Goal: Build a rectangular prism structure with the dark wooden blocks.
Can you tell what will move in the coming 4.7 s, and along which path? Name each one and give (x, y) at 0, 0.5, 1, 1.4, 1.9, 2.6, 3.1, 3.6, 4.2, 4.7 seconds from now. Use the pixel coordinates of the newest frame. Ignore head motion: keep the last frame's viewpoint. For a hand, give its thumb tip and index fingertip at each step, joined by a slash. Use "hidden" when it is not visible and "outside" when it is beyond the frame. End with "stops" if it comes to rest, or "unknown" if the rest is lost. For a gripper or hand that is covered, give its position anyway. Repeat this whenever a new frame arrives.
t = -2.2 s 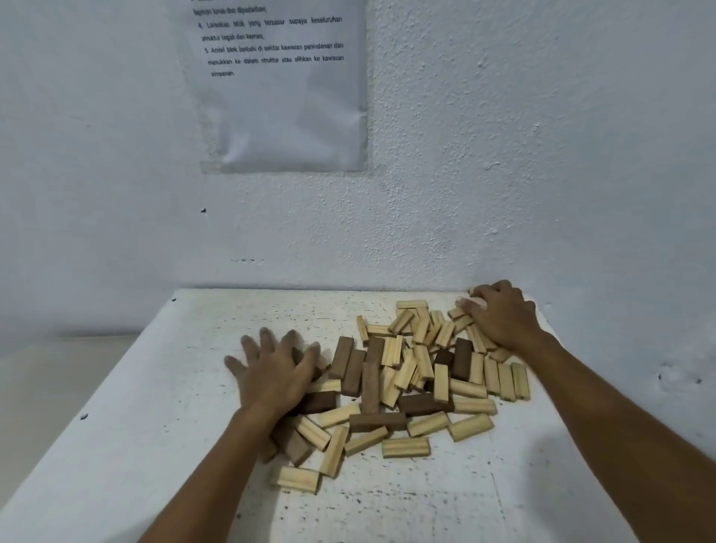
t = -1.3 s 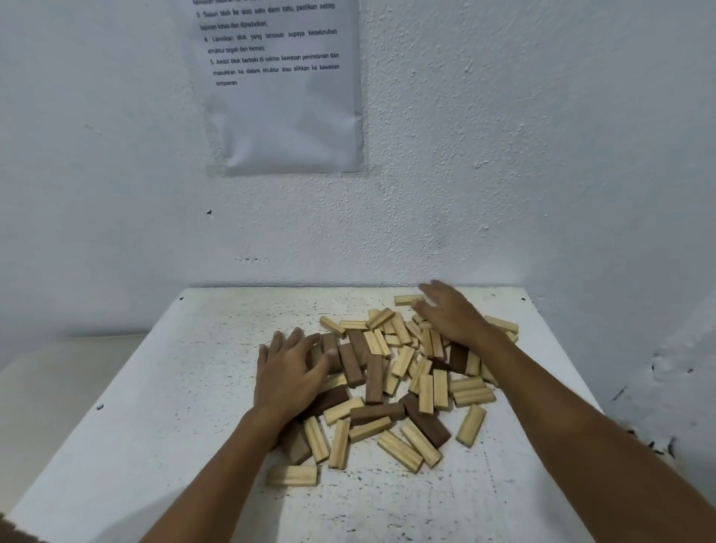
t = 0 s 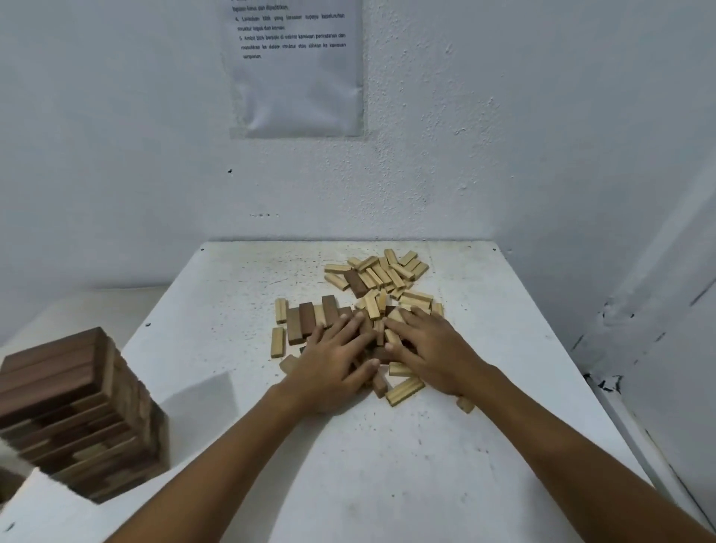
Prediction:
medium-brown wooden block: (378, 383) (367, 394) (368, 397) (351, 432) (324, 463) (309, 465) (348, 443) (331, 477) stops
dark brown wooden block: (386, 354) (387, 367) (391, 373) (380, 386) (364, 445) (364, 445) (363, 446) (346, 489) (340, 490) (340, 491)
medium-brown wooden block: (291, 365) (288, 375) (285, 386) (285, 386) (285, 386) (347, 421) (394, 447) (373, 468) (361, 487) (362, 491)
left hand: (376, 361)/(378, 324) (346, 400)/(341, 362) (381, 425)/(375, 392) (357, 476)/(359, 425) (330, 510)/(337, 446) (307, 516)/(313, 461) (369, 494)/(370, 433) (347, 536)/(350, 487) (346, 541)/(345, 445) (343, 535)/(344, 445)
right hand: (388, 341)/(383, 314) (385, 345)/(383, 319) (378, 379)/(393, 357) (374, 404)/(373, 364) (343, 400)/(339, 380) (279, 361)/(290, 348) (377, 433)/(385, 409) (369, 511)/(357, 445) (357, 522)/(343, 450) (355, 526)/(344, 457)

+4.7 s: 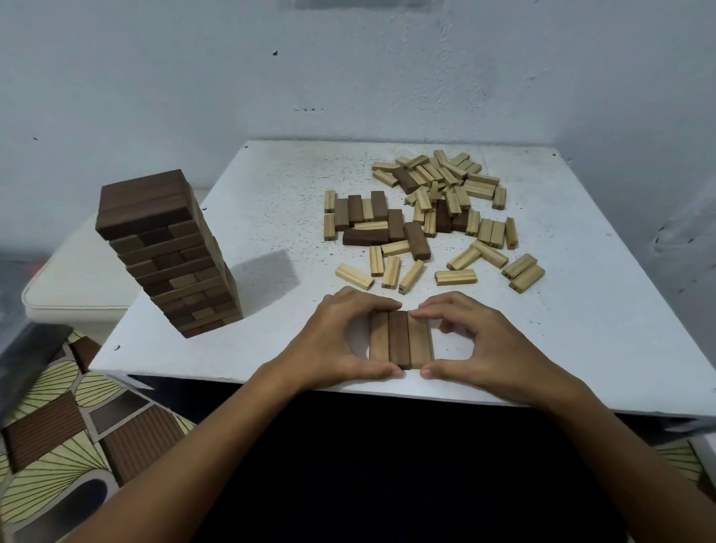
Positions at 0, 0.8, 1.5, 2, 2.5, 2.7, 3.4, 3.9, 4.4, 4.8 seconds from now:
medium-brown wooden block: (379, 338) (379, 338) (379, 335) (316, 173) (96, 152) (86, 169) (104, 189) stops
dark brown wooden block: (399, 339) (399, 339) (399, 336) (346, 174) (131, 146) (120, 163) (135, 184) stops
medium-brown wooden block: (421, 340) (421, 340) (421, 337) (375, 170) (160, 138) (147, 154) (161, 176) stops
left hand: (403, 372)/(404, 304) (405, 373)/(404, 305) (401, 367)/(397, 284) (342, 214)/(331, 119) (123, 171)/(101, 81) (110, 188)/(98, 111) (129, 206)/(119, 139) (99, 201)/(115, 159) (103, 208)/(125, 167) (96, 176)/(115, 146)
right hand: (414, 365)/(404, 311) (414, 366)/(405, 309) (397, 370)/(393, 273) (347, 223)/(338, 91) (152, 186)/(103, 69) (138, 197)/(95, 97) (145, 211)/(112, 125) (152, 185)/(137, 144) (157, 191)/(136, 147) (147, 168)/(136, 139)

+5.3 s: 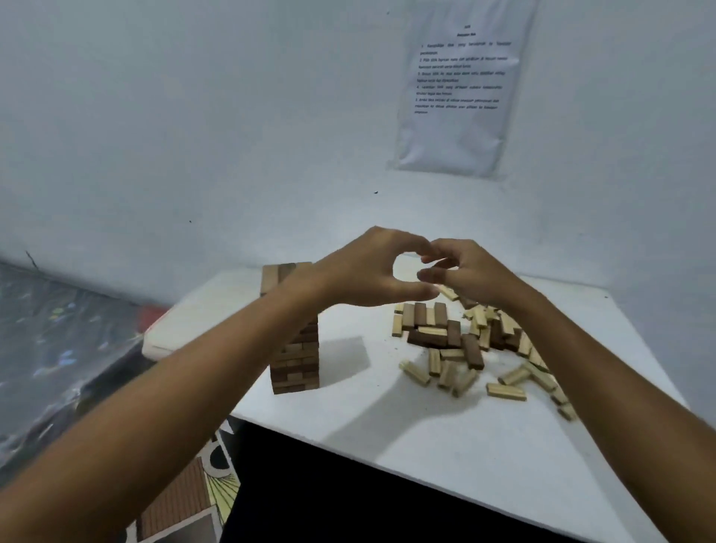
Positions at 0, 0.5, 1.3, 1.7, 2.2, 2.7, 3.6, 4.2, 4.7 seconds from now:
dark brown wooden block: (427, 339) (431, 340) (423, 341) (422, 339) (424, 356) (394, 407) (414, 421) (414, 404) (419, 397)
brown wooden block: (454, 333) (454, 333) (454, 333) (451, 338) (452, 352) (425, 422) (433, 423) (421, 416) (419, 412)
brown wooden block: (472, 350) (472, 350) (462, 325) (451, 324) (465, 349) (437, 411) (451, 426) (429, 430) (418, 429)
left hand: (434, 287)/(432, 256) (432, 349)/(430, 336) (418, 343)/(420, 338) (421, 340)/(422, 335) (432, 363)/(434, 350) (411, 427)/(400, 405) (433, 447)/(430, 401) (437, 446)/(433, 408) (382, 352)/(396, 340)
right hand: (417, 276)/(414, 257) (486, 380)/(481, 352) (460, 325)/(466, 314) (449, 334)/(460, 318) (463, 364)/(466, 333) (419, 423)/(427, 383) (442, 447)/(436, 403) (438, 438)/(437, 426) (474, 373)/(458, 345)

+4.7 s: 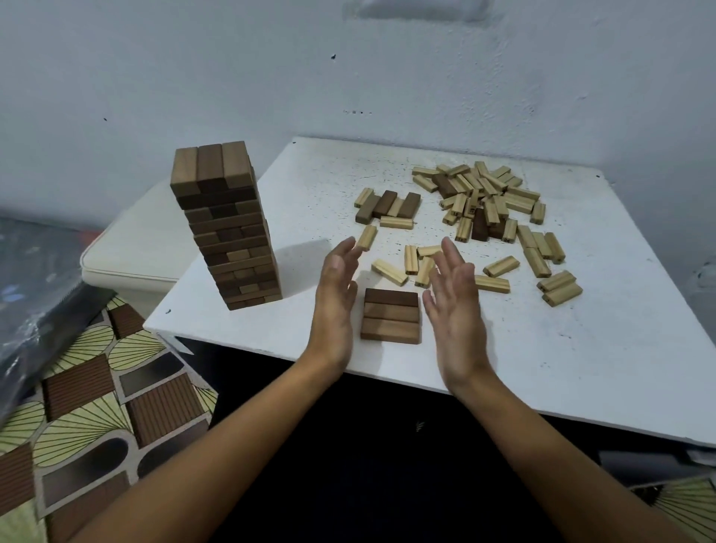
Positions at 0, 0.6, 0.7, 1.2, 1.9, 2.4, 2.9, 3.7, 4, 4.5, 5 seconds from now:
dark brown wooden block: (392, 297) (392, 297) (392, 297) (391, 297) (392, 299) (414, 260) (328, 98) (204, 132) (206, 138) stops
brown wooden block: (390, 312) (390, 312) (390, 312) (391, 313) (392, 314) (413, 278) (324, 111) (200, 140) (201, 146) (203, 146) (207, 145)
brown wooden block: (390, 330) (390, 330) (390, 330) (391, 330) (390, 331) (411, 296) (324, 132) (205, 158) stops
left hand: (344, 251)/(363, 237) (382, 288)/(380, 259) (381, 309)/(381, 268) (383, 340)/(376, 263) (382, 340)/(376, 270) (399, 307)/(394, 239) (313, 143)/(300, 73) (184, 163)/(179, 124) (183, 167)/(180, 125) (186, 167)/(185, 123) (177, 125)/(182, 108)
right hand: (457, 262)/(437, 235) (410, 282)/(419, 247) (419, 297)/(422, 254) (405, 347)/(410, 253) (403, 348)/(411, 260) (427, 316)/(433, 232) (351, 156)/(351, 55) (229, 164)/(211, 87) (231, 171)/(215, 93) (229, 168)/(214, 90) (227, 148)/(219, 87)

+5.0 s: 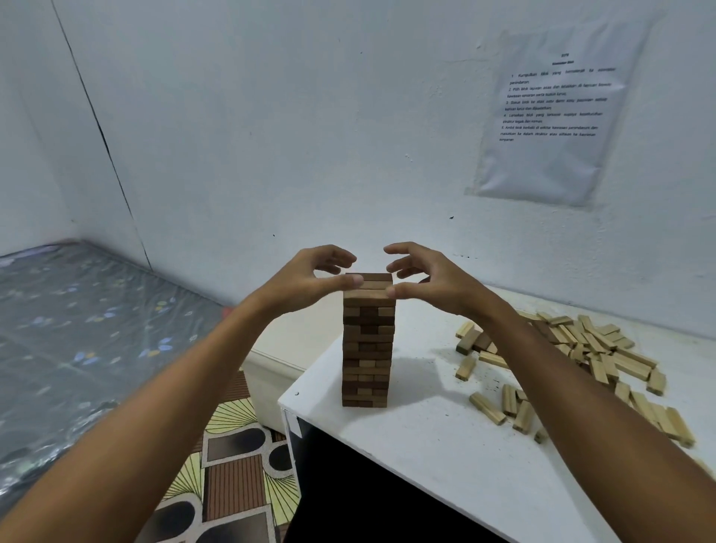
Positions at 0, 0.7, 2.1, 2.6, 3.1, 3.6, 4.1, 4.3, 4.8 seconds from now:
medium-brown wooden block: (514, 351) (514, 351) (525, 353) (526, 361) (530, 425) (515, 466) stops
dark reddish-brown wooden block: (589, 384) (589, 384) (587, 369) (589, 370) (568, 437) (544, 469) stops
dark brown wooden block: (604, 385) (604, 385) (604, 385) (604, 385) (604, 385) (604, 385) (605, 382) (605, 381) (587, 408)
left hand: (364, 277)/(360, 261) (557, 316)/(549, 286) (540, 362)/(538, 348) (545, 368)/(547, 342) (551, 444)/(549, 403) (540, 493)/(537, 445) (546, 506)/(545, 440) (541, 501)/(545, 439) (539, 498)/(543, 439)
right hand: (384, 290)/(384, 249) (534, 307)/(533, 290) (580, 378)/(585, 353) (584, 386)/(584, 350) (569, 461)/(558, 410) (563, 443)/(559, 413) (596, 395)/(603, 360) (596, 397)/(602, 355) (586, 428)/(585, 364)

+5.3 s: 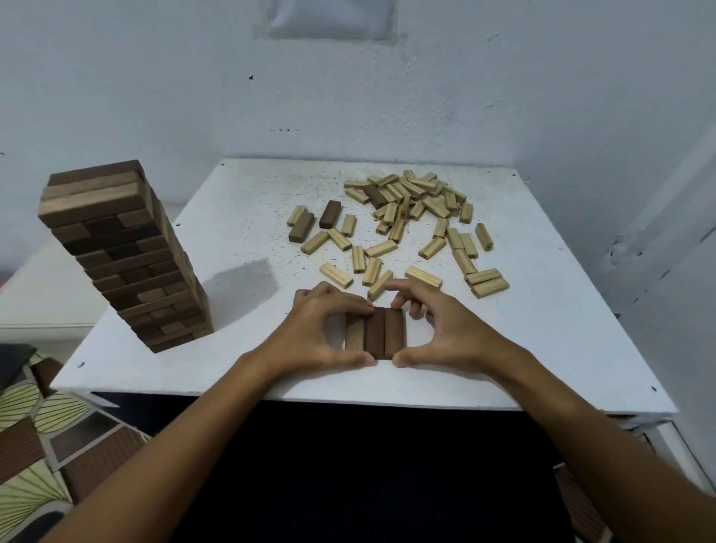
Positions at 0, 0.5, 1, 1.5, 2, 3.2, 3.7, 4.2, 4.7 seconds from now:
medium-brown wooden block: (355, 335) (354, 338) (356, 335) (357, 327) (299, 168) (49, 169) (47, 175) (48, 180) (51, 182)
dark reddish-brown wooden block: (375, 334) (374, 337) (374, 336) (376, 329) (327, 167) (82, 164) (80, 170) stops
dark brown wooden block: (394, 334) (393, 336) (393, 337) (395, 328) (353, 166) (113, 157) (113, 163) stops
left hand: (377, 360)/(377, 308) (378, 363)/(374, 311) (377, 367)/(375, 285) (375, 356)/(373, 288) (325, 204)/(316, 117) (93, 194)/(68, 126) (87, 193)/(74, 132) (55, 152)/(69, 128) (57, 165)/(79, 154)
right hand: (393, 358)/(381, 285) (389, 365)/(373, 292) (385, 370)/(380, 282) (385, 359)/(380, 276) (342, 211)/(332, 103) (98, 187)/(53, 96) (100, 190)/(57, 103) (86, 164)/(68, 107) (112, 173)/(90, 138)

